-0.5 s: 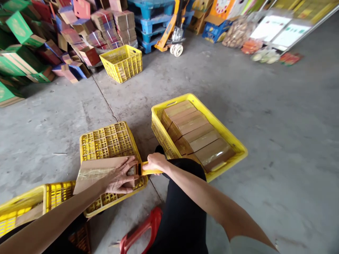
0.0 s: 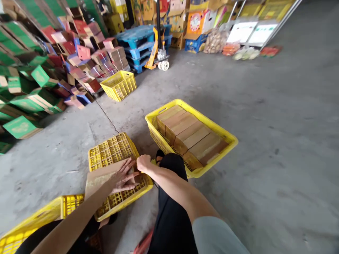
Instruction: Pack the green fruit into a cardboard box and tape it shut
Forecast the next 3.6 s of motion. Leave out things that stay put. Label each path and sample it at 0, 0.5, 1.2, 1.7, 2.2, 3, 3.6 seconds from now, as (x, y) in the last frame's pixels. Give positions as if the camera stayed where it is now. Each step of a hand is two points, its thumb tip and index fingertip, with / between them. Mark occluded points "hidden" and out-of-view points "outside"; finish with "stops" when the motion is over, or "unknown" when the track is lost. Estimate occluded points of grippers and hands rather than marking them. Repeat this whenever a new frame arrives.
yellow tape dispenser: (139, 167) (141, 165) (126, 155) (97, 183) (98, 185) (90, 193) (76, 199)
brown cardboard box: (109, 181) (113, 177) (112, 184) (103, 191) stops
left hand: (134, 186)/(140, 172) (97, 179)/(92, 179) (79, 192)/(83, 184) (71, 189)/(90, 184) unknown
right hand: (139, 165)/(141, 163) (138, 164)/(141, 160) (123, 153)/(132, 157) (88, 175)/(106, 178) (88, 181)/(107, 180) (80, 195)/(101, 187) (63, 201)/(87, 191)

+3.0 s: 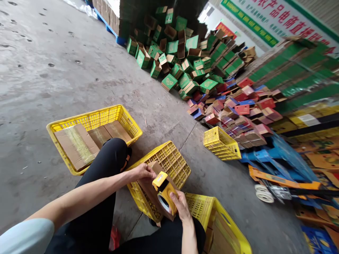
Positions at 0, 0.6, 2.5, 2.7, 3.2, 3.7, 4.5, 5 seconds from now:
yellow tape dispenser: (166, 193) (165, 186) (162, 177) (162, 177) (162, 176) (163, 177) (163, 178) (167, 184)
left hand: (158, 177)/(154, 178) (158, 169)/(154, 172) unknown
right hand: (170, 192)/(168, 198) (168, 182)/(168, 190) (160, 172)/(164, 180) (160, 172)/(164, 180) (161, 172)/(164, 181) (162, 172)/(164, 180) (164, 175)/(166, 182) (169, 181)/(172, 189)

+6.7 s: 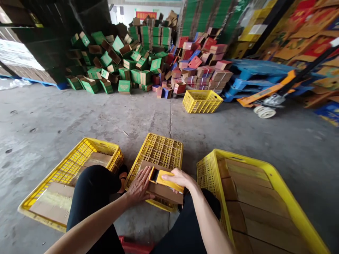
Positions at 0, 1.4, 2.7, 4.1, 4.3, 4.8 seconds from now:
yellow tape dispenser: (165, 179) (166, 178) (174, 183) (179, 189) (180, 189) (184, 191)
brown cardboard box: (160, 184) (160, 177) (161, 177) (165, 181) stops
left hand: (155, 197)/(153, 171) (152, 192)/(155, 167) (154, 192)/(159, 170) (162, 198)/(165, 173) stops
right hand: (162, 178)/(169, 183) (164, 173)/(168, 182) (171, 178)/(177, 188) (177, 185)/(182, 194) (177, 185)/(182, 194) (182, 187)/(186, 197)

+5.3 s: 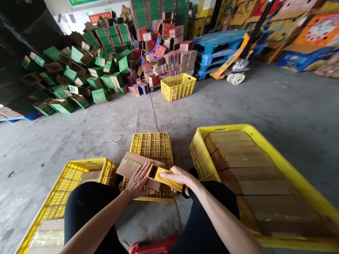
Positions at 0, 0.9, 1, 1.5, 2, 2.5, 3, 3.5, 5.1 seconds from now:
yellow tape dispenser: (164, 176) (169, 178) (169, 177) (174, 180) (177, 180) (183, 184) (189, 186) (182, 185) (175, 181)
left hand: (153, 190)/(151, 166) (159, 193)/(156, 168) (159, 193)/(156, 168) (160, 196)/(159, 170) (162, 197)/(161, 170) (163, 201)/(164, 174) (165, 201)/(166, 175) (148, 178)/(146, 163) (127, 174)/(129, 170)
right hand: (161, 173)/(167, 180) (165, 174)/(172, 183) (165, 174)/(172, 183) (169, 176)/(178, 184) (172, 178)/(181, 185) (179, 181)/(187, 187) (186, 183)/(191, 191) (177, 183)/(186, 190) (171, 181)/(174, 180)

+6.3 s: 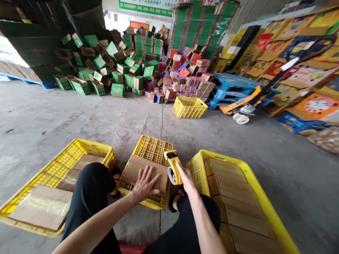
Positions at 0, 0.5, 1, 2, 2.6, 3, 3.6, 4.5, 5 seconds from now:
yellow tape dispenser: (174, 167) (172, 167) (178, 169) hidden (173, 177) (181, 173) (147, 169) (144, 165) (146, 169)
brown cardboard box: (145, 176) (146, 173) (148, 174) (147, 177) (145, 176) (158, 184) (141, 186) (116, 187) (116, 187)
left hand: (158, 190)/(159, 174) (154, 178)/(152, 165) (146, 174)/(140, 162) (153, 179)/(151, 166) (132, 167)/(131, 167) (139, 175)/(140, 178) (134, 163)/(139, 159) (126, 160)/(130, 161) (130, 163)/(132, 166)

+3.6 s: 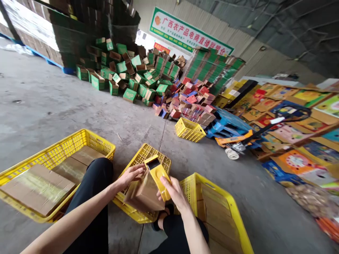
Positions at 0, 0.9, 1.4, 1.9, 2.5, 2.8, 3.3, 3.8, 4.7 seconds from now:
yellow tape dispenser: (158, 176) (155, 172) (156, 177) (162, 182) (162, 181) (163, 182) (163, 182) (166, 184) (168, 187)
brown cardboard box: (147, 190) (132, 186) (132, 186) (132, 186) (137, 185) (139, 186) (143, 187) (148, 186) (153, 187)
left hand: (143, 168)/(145, 166) (141, 164)/(141, 166) (144, 168)/(142, 170) (134, 164)/(131, 168) (141, 171)/(137, 175) (141, 172)/(140, 175) (140, 185)/(145, 170) (145, 200)/(150, 172) (150, 203)/(157, 174)
right hand: (161, 174)/(158, 181) (157, 168)/(160, 175) (156, 171)/(160, 180) (162, 176)/(168, 183) (162, 176)/(166, 184) (163, 176)/(167, 184) (163, 178)/(166, 185) (168, 179)/(168, 189) (163, 179)/(167, 193)

